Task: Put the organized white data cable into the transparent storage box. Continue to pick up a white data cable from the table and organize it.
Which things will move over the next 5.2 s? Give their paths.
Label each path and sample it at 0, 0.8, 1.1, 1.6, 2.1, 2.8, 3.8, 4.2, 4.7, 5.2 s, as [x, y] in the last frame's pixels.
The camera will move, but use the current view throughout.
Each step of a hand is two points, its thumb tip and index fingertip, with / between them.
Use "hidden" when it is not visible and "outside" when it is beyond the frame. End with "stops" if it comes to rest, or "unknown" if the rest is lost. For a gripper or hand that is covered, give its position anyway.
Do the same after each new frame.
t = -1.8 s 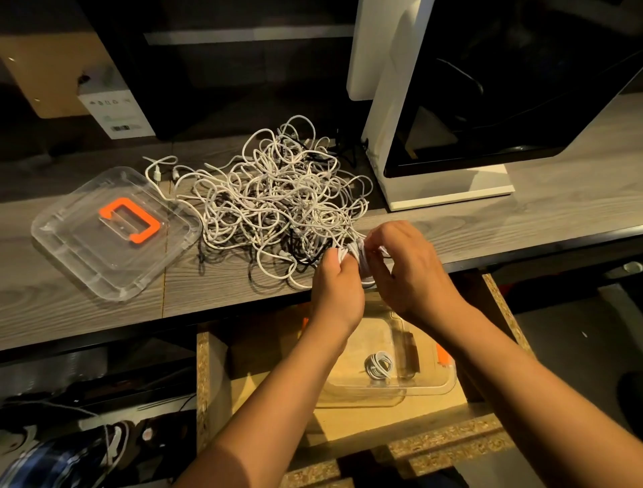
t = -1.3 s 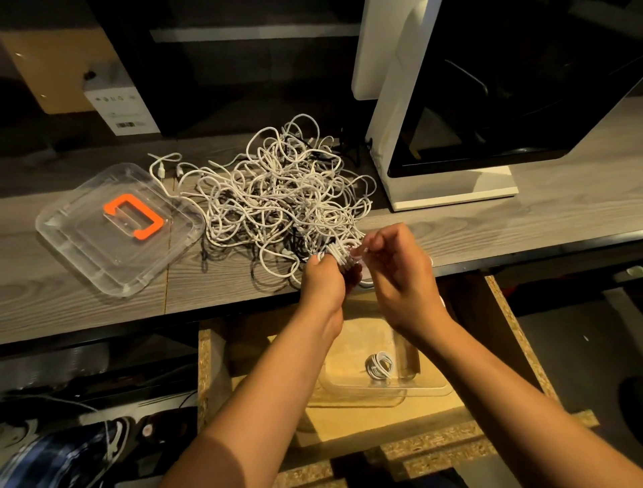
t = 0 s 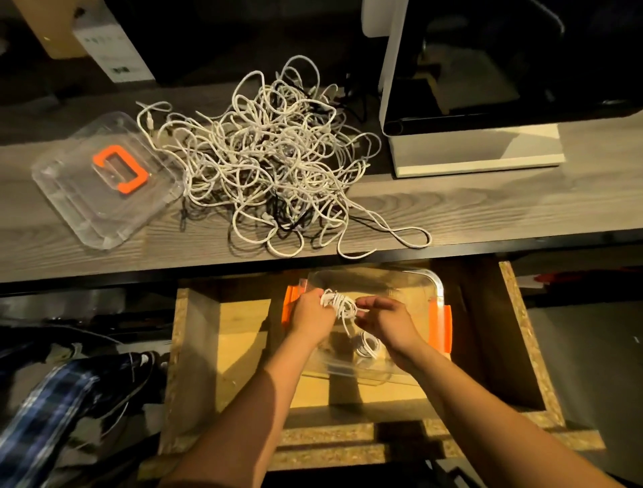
white data cable: [340, 305] [334, 327] stops
white data cable: [394, 231] [394, 231] [394, 231] [384, 240] [426, 196] [407, 176] [371, 202] [410, 171] [397, 186] [406, 186]
transparent storage box with orange latches: [370, 324] [342, 337] [338, 344] stops
left hand: [332, 307]/[332, 297] [265, 333]/[275, 303] [267, 319]/[270, 296] [339, 239]/[344, 179] [315, 203]/[319, 178] [312, 179]/[315, 177] [323, 166]/[315, 147] [324, 174]/[327, 183] [339, 189]/[343, 185] [342, 178]/[338, 175]
right hand: [363, 318]/[354, 305] [386, 315]/[382, 296] [395, 276]/[396, 266] [387, 247]/[386, 239] [410, 194]/[396, 173] [381, 152]/[391, 167] [342, 224]/[367, 202] [372, 140]/[369, 157] [369, 170]/[361, 185] [382, 191]/[383, 203]

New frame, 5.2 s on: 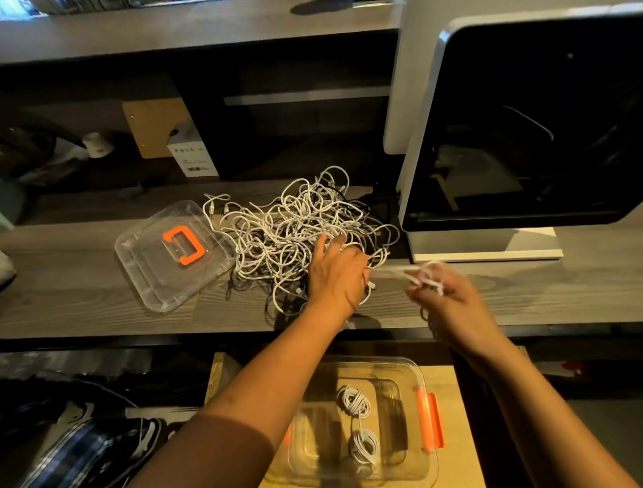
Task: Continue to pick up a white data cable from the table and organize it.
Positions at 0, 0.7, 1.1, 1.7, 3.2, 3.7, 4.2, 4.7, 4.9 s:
white data cable: [422, 278] [435, 279] [412, 304] [427, 306] [340, 335] [384, 270] [335, 324] [382, 273] [385, 273]
left hand: [368, 265]/[364, 262] [346, 272]/[329, 278] [382, 276]/[373, 281] [365, 274]/[348, 279] [331, 260]/[336, 268] [358, 299]/[346, 317] [305, 203]/[327, 223] [362, 301]/[366, 293] [371, 283]/[378, 242]
right hand: [403, 282]/[404, 291] [451, 283]/[449, 300] [395, 306]/[391, 281] [420, 316]/[424, 262] [343, 356]/[343, 368] [388, 257]/[380, 265] [339, 323]/[343, 348] [391, 253]/[388, 277] [405, 247]/[394, 272]

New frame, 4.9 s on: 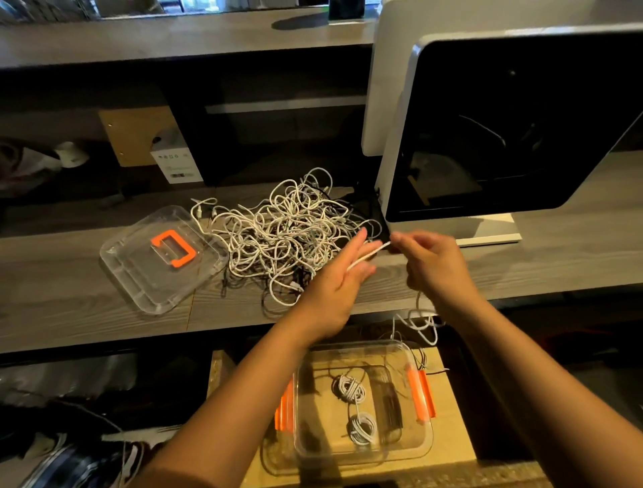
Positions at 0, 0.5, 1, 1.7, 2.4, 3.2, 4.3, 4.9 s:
white data cable: [378, 251] [345, 299] [381, 267] [335, 304] [367, 253] [362, 274] [360, 266] [350, 280]
left hand: [367, 260]/[369, 225] [316, 247]/[318, 255] [359, 283]/[382, 264] [314, 246]/[320, 255] [355, 256]/[362, 228] [340, 301]/[337, 290] [359, 287]/[362, 264] [366, 230]/[358, 237]
right hand: [394, 227]/[385, 250] [350, 302]/[349, 310] [398, 256]/[398, 268] [362, 325]/[349, 328] [382, 247]/[386, 267] [383, 256]/[387, 262] [386, 235]/[379, 239] [335, 303]/[328, 314]

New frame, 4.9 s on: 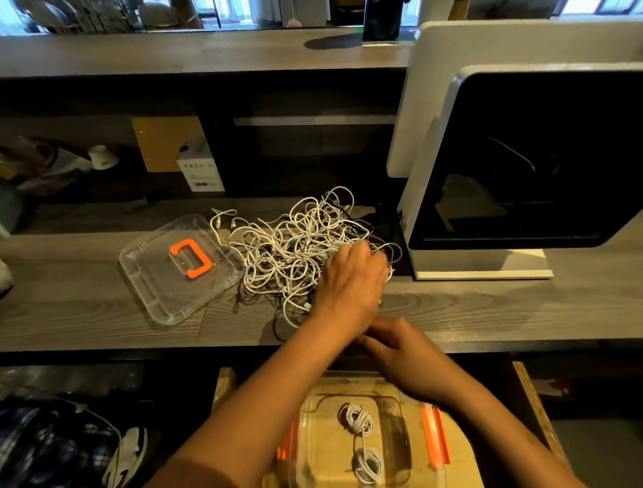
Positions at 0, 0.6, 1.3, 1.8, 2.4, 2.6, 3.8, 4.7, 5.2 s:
white data cable: [370, 314] [387, 280] [384, 300] [360, 274] [370, 287] [375, 276] [376, 275] [356, 300] [356, 254]
left hand: [390, 262]/[380, 267] [371, 291]/[378, 259] [365, 285]/[340, 278] [371, 243]/[389, 237] [382, 299]/[366, 278] [375, 279]/[383, 260] [388, 276]/[398, 250] [345, 326]/[354, 292] [374, 238]/[385, 238]
right hand: [352, 337]/[344, 348] [431, 263]/[418, 279] [403, 300]/[400, 302] [353, 309]/[349, 334] [404, 267]/[403, 273] [405, 263]/[400, 283] [405, 270]/[408, 298] [410, 268]/[405, 276] [345, 330]/[356, 353]

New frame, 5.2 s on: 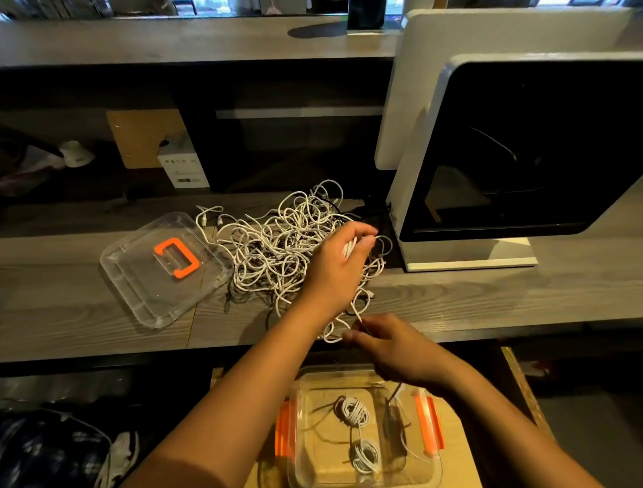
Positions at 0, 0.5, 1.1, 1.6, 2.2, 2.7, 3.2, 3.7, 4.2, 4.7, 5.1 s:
white data cable: [351, 250] [351, 295] [358, 317] [375, 307] [382, 298] [393, 258] [389, 312] [359, 272] [387, 327] [347, 278] [391, 317]
left hand: [368, 233]/[379, 233] [375, 305]/[352, 288] [377, 250]/[386, 254] [399, 269]/[380, 266] [376, 293]/[365, 295] [381, 245]/[387, 266] [382, 298]/[384, 305] [343, 264]/[360, 270] [377, 314]/[377, 325] [330, 268]/[341, 273] [375, 306]/[395, 307]
right hand: [342, 327]/[352, 349] [395, 287]/[402, 292] [343, 326]/[342, 327] [365, 314]/[363, 306] [388, 302]/[382, 308] [357, 302]/[354, 319] [382, 282]/[381, 286] [368, 316]/[362, 337] [388, 293]/[388, 302] [363, 317]/[346, 299] [392, 286]/[388, 291]

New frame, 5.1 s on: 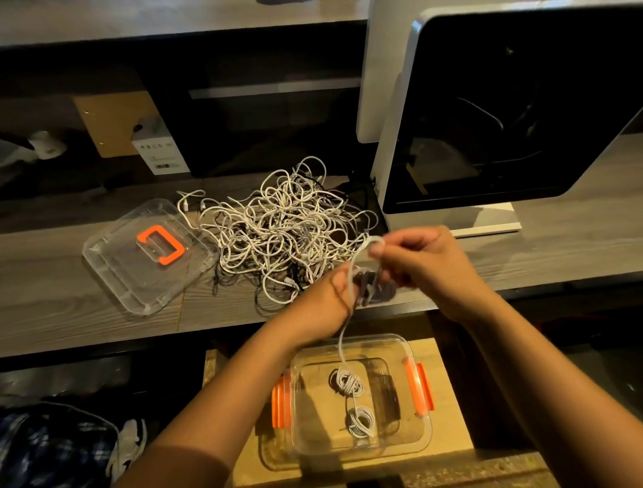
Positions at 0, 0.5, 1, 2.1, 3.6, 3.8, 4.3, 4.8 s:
white data cable: [372, 285] [381, 270] [336, 266] [332, 259] [342, 267] [342, 274] stops
left hand: [357, 276]/[376, 276] [368, 258]/[387, 256] [324, 262]/[330, 261] [328, 260]/[337, 249] [330, 271]/[335, 269] [334, 279]/[343, 276] [334, 279]/[337, 275] [333, 279]/[342, 267]
right hand: [369, 253]/[366, 259] [369, 251]/[367, 259] [347, 266]/[335, 267] [348, 274]/[339, 271] [348, 270]/[352, 289] [349, 277]/[352, 298] [346, 281]/[347, 293] [342, 287]/[351, 262]

